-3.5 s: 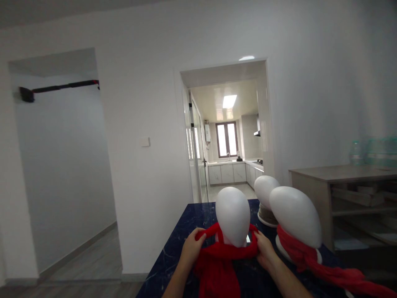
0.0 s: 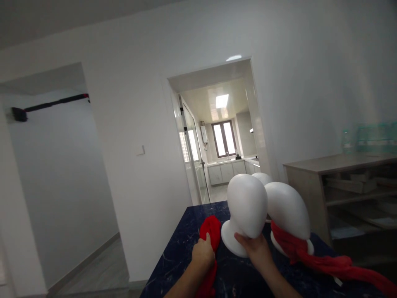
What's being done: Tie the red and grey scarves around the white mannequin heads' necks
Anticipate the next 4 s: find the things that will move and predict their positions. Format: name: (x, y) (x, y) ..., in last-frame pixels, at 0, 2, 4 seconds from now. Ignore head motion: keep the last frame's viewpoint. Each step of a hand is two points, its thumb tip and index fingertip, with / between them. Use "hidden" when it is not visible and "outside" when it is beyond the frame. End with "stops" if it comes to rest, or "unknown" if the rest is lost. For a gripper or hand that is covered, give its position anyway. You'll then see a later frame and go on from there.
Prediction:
white mannequin head: (246, 212) (181, 214) (181, 214)
bright red scarf: (210, 239) (199, 251) (199, 251)
coral red scarf: (306, 257) (306, 257) (249, 256)
left hand: (212, 252)/(206, 235) (187, 235)/(185, 234) (242, 266)/(239, 239)
right hand: (237, 234)/(242, 225) (237, 241)/(234, 227) (244, 250)/(244, 250)

